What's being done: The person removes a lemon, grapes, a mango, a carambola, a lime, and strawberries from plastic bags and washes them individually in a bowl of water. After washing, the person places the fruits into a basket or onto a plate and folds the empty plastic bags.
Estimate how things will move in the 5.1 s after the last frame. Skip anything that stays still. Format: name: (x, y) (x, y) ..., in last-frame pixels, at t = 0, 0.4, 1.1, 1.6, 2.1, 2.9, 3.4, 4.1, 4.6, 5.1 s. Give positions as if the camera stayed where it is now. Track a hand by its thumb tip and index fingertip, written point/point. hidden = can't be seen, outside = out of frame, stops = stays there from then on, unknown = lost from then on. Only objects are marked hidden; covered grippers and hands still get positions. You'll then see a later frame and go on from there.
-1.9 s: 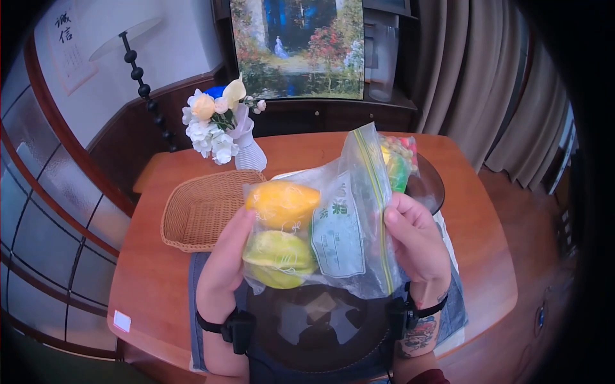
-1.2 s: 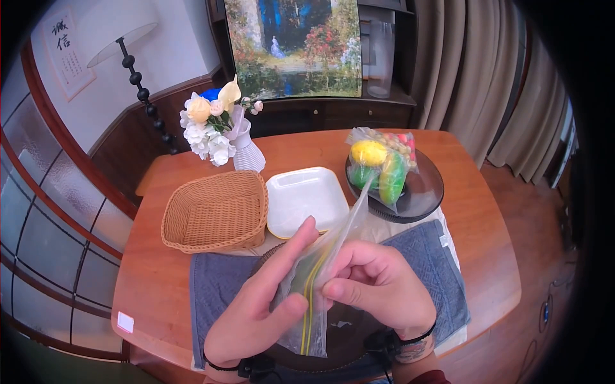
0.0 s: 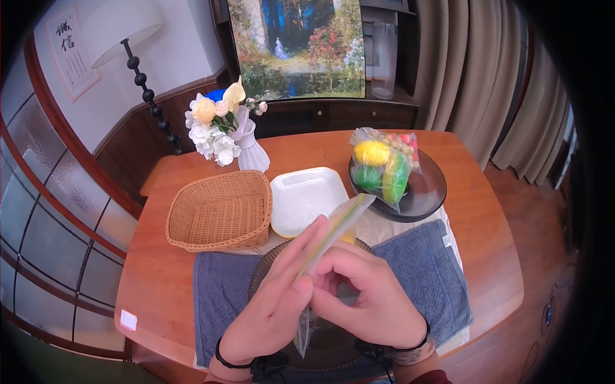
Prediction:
clear zip bag with white label: (325, 254) (321, 253) (326, 256) (363, 226) (347, 221) (295, 231) (165, 202) (186, 209) (202, 205) (205, 211)
green lime: hidden hidden (317, 285) (348, 247) (386, 239) (274, 223) (235, 217) hidden hidden hidden
yellow-orange mango: hidden (335, 228) (308, 205) (341, 200) (299, 209) (264, 210) (147, 204) (172, 199) (182, 200) (183, 204)
yellow-green carambola: hidden hidden hidden hidden (319, 272) (264, 268) (165, 228) (187, 233) (189, 236) (194, 239)
left hand: (309, 274)/(325, 237) (295, 269)/(312, 231) (303, 267)/(308, 217) (295, 254)/(294, 205) (270, 216)/(300, 201) (229, 209)/(256, 198) (122, 225)/(141, 204) (144, 218)/(160, 201) (156, 213)/(167, 202) (166, 213)/(178, 202)
right hand: (309, 294)/(314, 281) (314, 294)/(318, 281) (329, 284)/(339, 268) (443, 187)/(421, 187) (433, 224)/(406, 184) (326, 260)/(333, 206) (242, 222)/(247, 194) (230, 175)/(217, 161) (244, 184)/(233, 180) (216, 217)/(214, 188)

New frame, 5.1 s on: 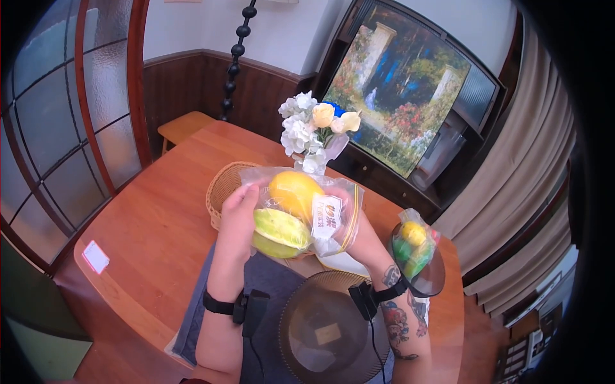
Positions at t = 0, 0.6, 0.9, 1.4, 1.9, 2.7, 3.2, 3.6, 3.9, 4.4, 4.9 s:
clear zip bag with white label: (303, 211) (254, 165) (263, 173) (302, 211) (307, 205) (284, 178) (226, 171) (253, 172) (315, 170) (405, 209) (393, 304)
yellow-orange mango: (298, 195) (299, 208) (292, 215) stops
yellow-green carambola: (280, 232) (233, 204) (243, 207) (270, 230) (280, 221) (301, 177) (311, 190) (282, 198) (262, 204) stops
left hand: (254, 186)/(269, 183) (200, 185)/(219, 178) (204, 183)/(219, 171) (245, 180)/(262, 175) (240, 176)/(249, 164) (216, 174)/(226, 172) (168, 191)/(177, 185) (192, 186)/(202, 178) (237, 181)/(242, 173) (290, 196)/(290, 174) (391, 270)/(382, 245)
right hand: (318, 225)/(322, 197) (313, 210)/(317, 200) (358, 181)/(355, 175) (319, 236)/(311, 223) (308, 233)/(306, 206) (330, 188)/(316, 185) (324, 184)/(319, 179) (315, 200)/(307, 194) (378, 200)/(346, 183) (455, 223)/(451, 211) (399, 312)/(411, 285)

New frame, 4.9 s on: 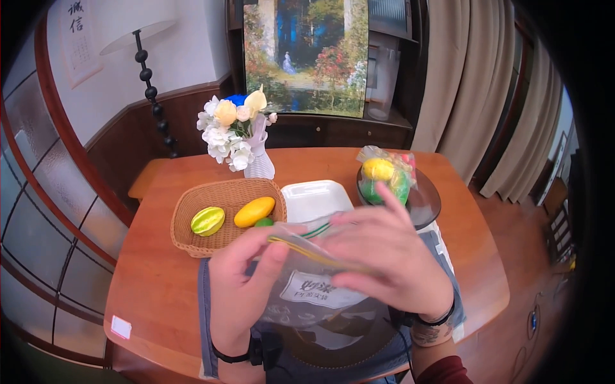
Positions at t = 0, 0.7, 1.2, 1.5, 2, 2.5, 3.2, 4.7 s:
clear zip bag with white label: (317, 276) (354, 264) (362, 259) (357, 255) (357, 265) (363, 259) (396, 208) (398, 238)
left hand: (283, 246)/(282, 218) (251, 225)/(266, 215) (271, 229)/(267, 235) (274, 233)/(266, 239) (327, 257)/(311, 246) (331, 257)/(315, 255) (342, 249)/(314, 209) (346, 266)/(253, 187)
right hand: (341, 280)/(328, 249) (419, 227)/(410, 218) (421, 228)/(418, 230) (415, 236)/(413, 236) (408, 235)/(402, 227) (406, 241)/(399, 234) (459, 194)/(441, 182) (460, 217)/(441, 209)

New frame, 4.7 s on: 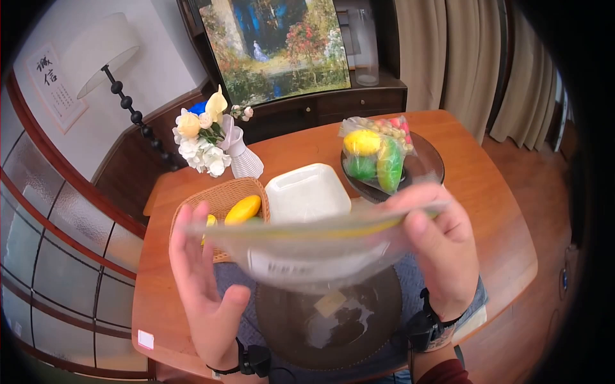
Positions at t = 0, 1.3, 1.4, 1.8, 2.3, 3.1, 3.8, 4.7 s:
clear zip bag with white label: (322, 250) (300, 284) (304, 277) (292, 301) (306, 297) (307, 283) (316, 290) (319, 286)
left hand: (250, 288)/(177, 209) (278, 302)/(256, 285) (288, 304)/(267, 286) (300, 308)/(281, 284) (313, 304)/(303, 283) (254, 294)/(248, 277) (254, 300)/(252, 284) (262, 304)/(258, 284)
right hand: (424, 210)/(397, 198) (350, 264)/(360, 220) (336, 274)/(351, 219) (332, 290)/(328, 280) (343, 271)/(345, 270) (372, 247)/(358, 212) (373, 266)/(375, 256) (355, 279)/(355, 263)

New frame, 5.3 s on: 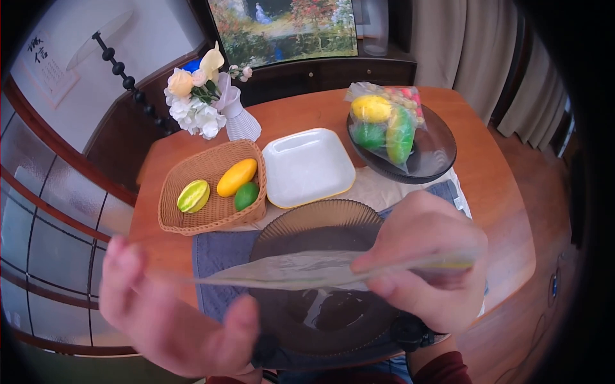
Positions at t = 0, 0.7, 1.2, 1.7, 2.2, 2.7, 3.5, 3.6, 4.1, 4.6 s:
clear zip bag with white label: (317, 271) (308, 278) (321, 276) (309, 271) (310, 266) (328, 261) (345, 270) (345, 262) (341, 255) (350, 243)
left hand: (223, 321)/(123, 278) (287, 290)/(287, 295) (304, 279)/(290, 278) (287, 274)/(281, 264) (277, 267)/(272, 259) (275, 258)/(262, 247) (258, 254)/(232, 254) (268, 262)/(232, 255) (217, 269)/(201, 263) (207, 280)/(209, 237)
right hand: (367, 295)/(371, 271) (328, 324)/(324, 292) (335, 302)/(337, 277) (333, 303)/(337, 272) (354, 291)/(352, 266) (386, 275)/(376, 255) (473, 238)/(402, 257) (499, 226)/(411, 244) (497, 213)/(419, 226) (506, 198)/(447, 209)

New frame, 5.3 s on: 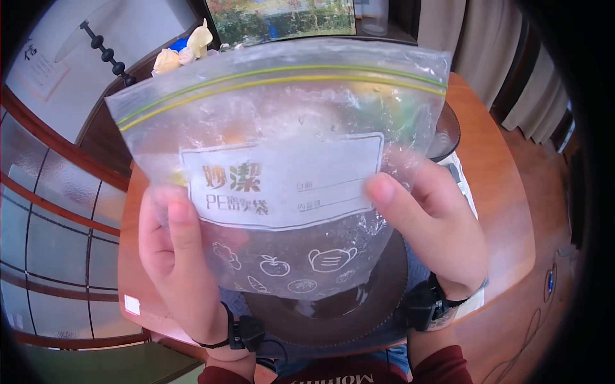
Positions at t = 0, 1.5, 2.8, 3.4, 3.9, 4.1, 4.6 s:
clear zip bag with white label: (286, 173) (288, 151) (276, 183) (294, 189) stops
left hand: (163, 193)/(184, 195) (189, 200)/(224, 183) (251, 276)/(195, 161) (280, 262)/(227, 154) (275, 238)/(230, 153) (269, 229)/(227, 153) (267, 226)/(231, 154)
right hand: (379, 179)/(350, 142) (424, 132)/(401, 127) (405, 174)/(404, 82) (380, 194)/(383, 108) (373, 188)/(368, 131) (374, 186)/(367, 127) (391, 166)/(371, 127)

